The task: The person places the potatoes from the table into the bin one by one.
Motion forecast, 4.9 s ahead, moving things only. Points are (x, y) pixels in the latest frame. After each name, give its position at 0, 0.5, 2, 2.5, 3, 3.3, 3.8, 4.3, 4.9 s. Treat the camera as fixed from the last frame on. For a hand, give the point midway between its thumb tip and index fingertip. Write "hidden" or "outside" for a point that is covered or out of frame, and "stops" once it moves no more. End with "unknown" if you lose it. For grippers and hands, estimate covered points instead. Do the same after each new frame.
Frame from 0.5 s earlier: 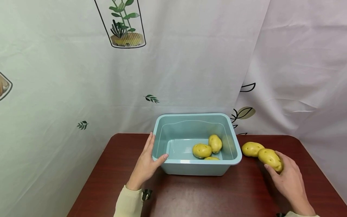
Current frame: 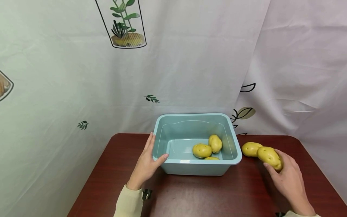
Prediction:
yellow potato: (269, 157) (269, 156) (268, 151) (266, 150) (263, 149) (261, 148) (258, 147) (254, 147) (250, 147)
right hand: (272, 158) (271, 157) (270, 152) (268, 150) (264, 149) (263, 149) (259, 149) (256, 148) (251, 148)

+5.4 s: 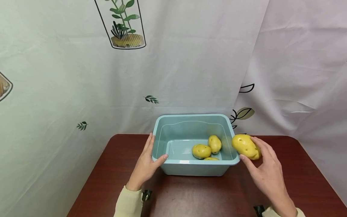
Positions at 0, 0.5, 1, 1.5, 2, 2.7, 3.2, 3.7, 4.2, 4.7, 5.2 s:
yellow potato: (246, 146) (243, 145) (239, 145) (235, 145) (231, 143) (224, 143) (220, 143) (216, 142) (216, 144) (215, 151) (215, 151)
right hand: (246, 149) (242, 148) (238, 147) (235, 147) (231, 145) (224, 145) (219, 145) (215, 145) (214, 145) (216, 146) (217, 145)

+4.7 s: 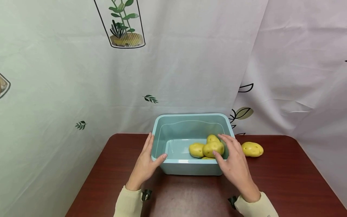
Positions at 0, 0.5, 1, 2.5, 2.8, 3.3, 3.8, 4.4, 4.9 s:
right hand: (215, 146) (216, 145) (222, 145) (238, 147) (240, 146) (244, 147) (245, 147) stops

